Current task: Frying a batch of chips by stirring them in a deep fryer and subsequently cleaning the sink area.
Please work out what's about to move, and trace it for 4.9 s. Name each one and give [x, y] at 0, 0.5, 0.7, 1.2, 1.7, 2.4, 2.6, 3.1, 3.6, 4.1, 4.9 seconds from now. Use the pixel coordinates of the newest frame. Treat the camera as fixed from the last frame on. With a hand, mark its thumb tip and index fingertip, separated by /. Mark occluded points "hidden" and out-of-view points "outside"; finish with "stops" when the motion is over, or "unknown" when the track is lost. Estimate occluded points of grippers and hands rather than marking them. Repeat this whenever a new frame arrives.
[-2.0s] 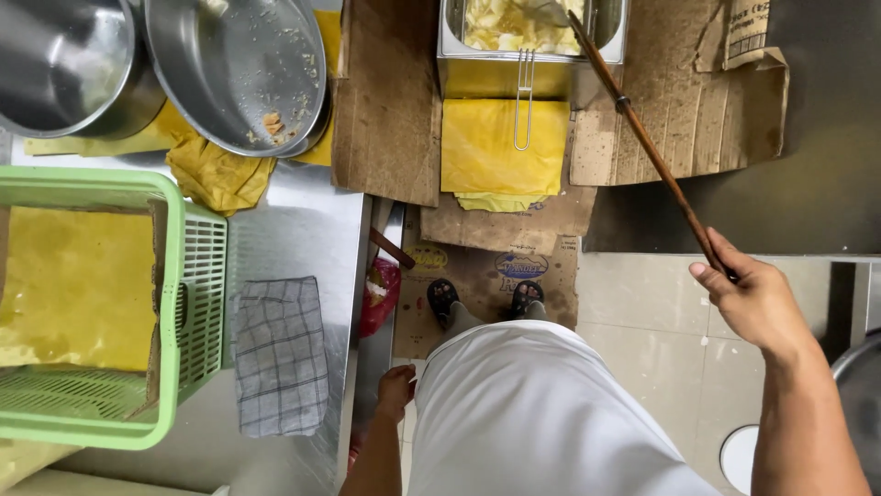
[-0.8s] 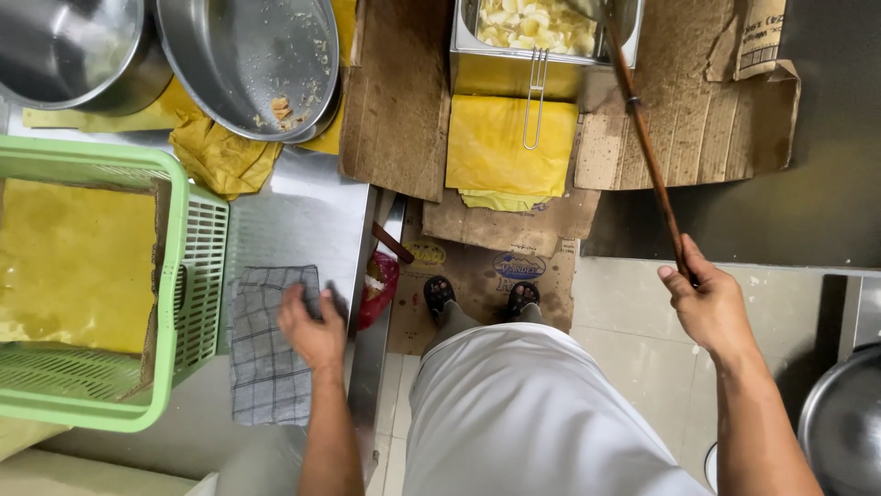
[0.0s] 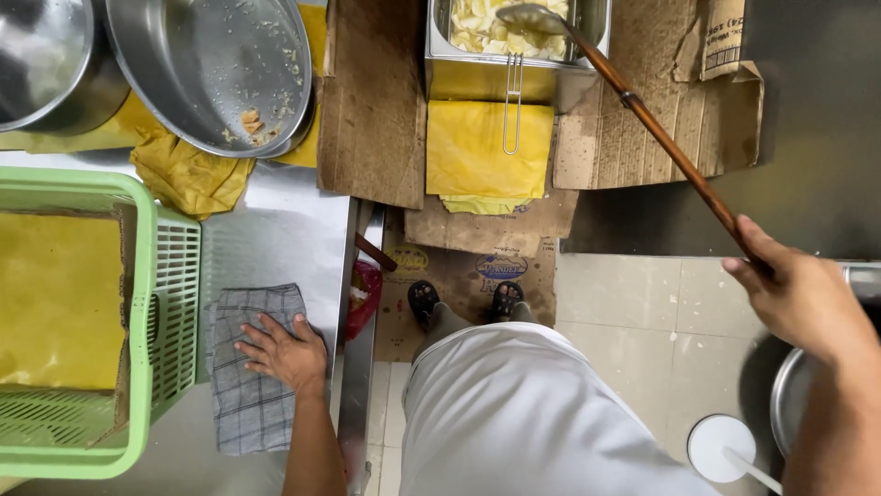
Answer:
long wooden-handled skimmer: [633, 105] [638, 102] [665, 81] [646, 98] [629, 108] [618, 113] [641, 95] [633, 126] [616, 111] [649, 109] [645, 100]
right hand: [732, 267]/[745, 224] [748, 265]/[758, 218] [772, 267]/[788, 220] [733, 279]/[745, 237] [699, 282]/[712, 245] [678, 276]/[690, 239] [685, 273]/[700, 236] [715, 285]/[727, 245] [674, 269]/[685, 234] [710, 288]/[721, 249] [696, 263]/[704, 225]

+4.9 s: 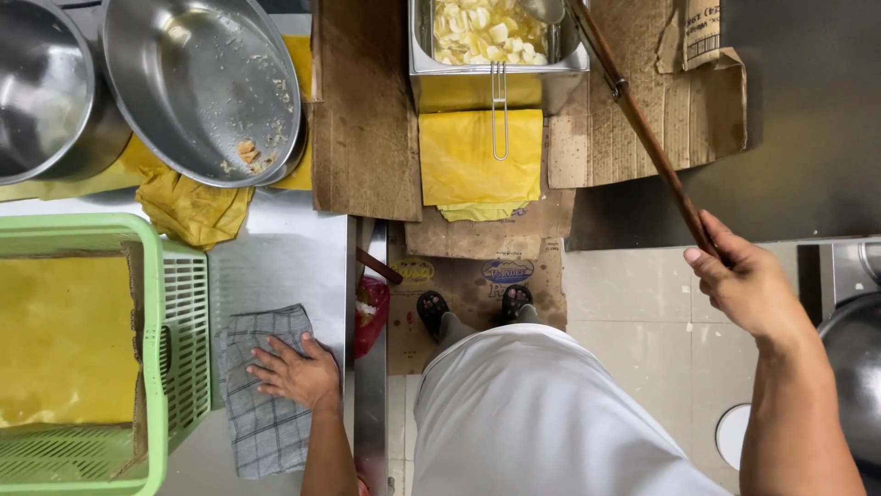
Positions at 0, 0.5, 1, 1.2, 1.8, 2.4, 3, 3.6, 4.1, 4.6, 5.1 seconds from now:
long wooden-handled skimmer: [624, 95] [611, 89] [606, 89] [593, 102] [600, 106] [603, 87] [599, 88] [603, 92] [578, 92] [555, 84] [567, 75]
right hand: [690, 252]/[696, 213] [667, 251]/[678, 215] [655, 250]/[666, 215] [652, 255]/[662, 219] [659, 257]/[669, 222] [666, 248]/[676, 214] [668, 243]/[678, 206] [684, 250]/[693, 213] [689, 237]/[678, 194] [640, 225]/[637, 183] [651, 227]/[651, 184]

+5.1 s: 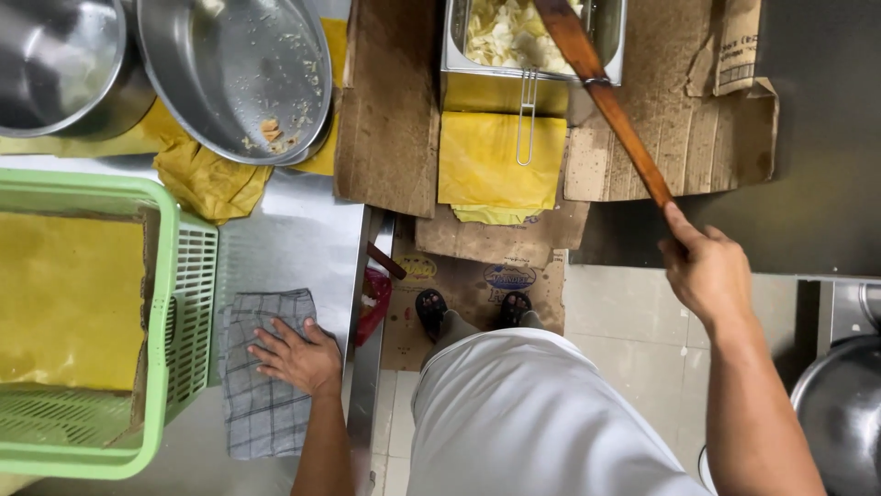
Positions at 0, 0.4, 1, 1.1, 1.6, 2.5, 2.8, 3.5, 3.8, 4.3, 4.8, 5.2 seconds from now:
long wooden-handled skimmer: [599, 87] [600, 104] [610, 102] [615, 101] [604, 109] [602, 111] [642, 118] [618, 126] [633, 108] [654, 106] [618, 110] [648, 99]
right hand: [667, 247]/[671, 204] [689, 255]/[679, 215] [669, 260]/[677, 225] [674, 264]/[683, 228] [669, 273]/[677, 239] [659, 269]/[666, 233] [702, 292]/[712, 253] [666, 288]/[676, 251] [660, 274]/[675, 242] [676, 289]/[692, 253] [645, 260]/[658, 229] [665, 266]/[681, 235]

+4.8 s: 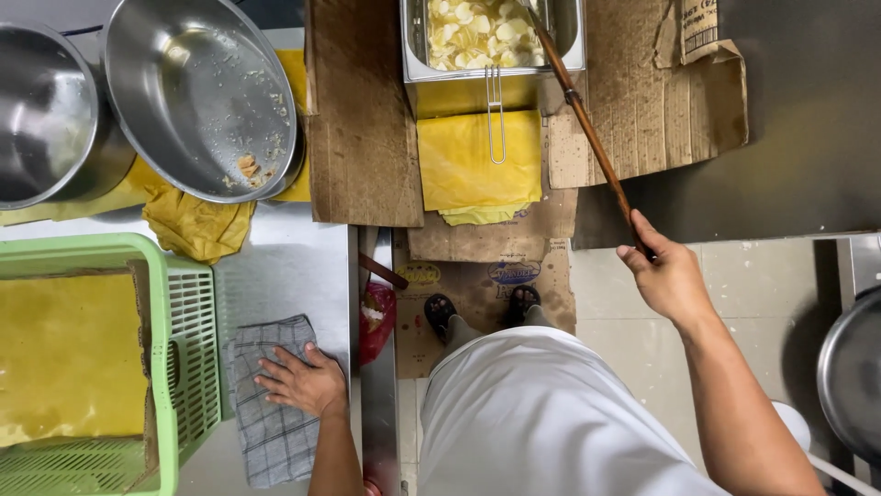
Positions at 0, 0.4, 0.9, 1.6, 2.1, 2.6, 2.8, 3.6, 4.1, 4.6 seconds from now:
long wooden-handled skimmer: [574, 102] [600, 88] [581, 110] [578, 124] [454, 91] [194, 165] [196, 167] [202, 175] stops
right hand: [625, 247]/[636, 214] [645, 251]/[658, 217] [638, 264]/[648, 229] [633, 294]/[631, 266] [565, 278]/[562, 256] [362, 234]/[341, 207] [354, 233]/[338, 202] [400, 201]/[400, 179] [512, 142]/[509, 154] [499, 149]/[507, 160]

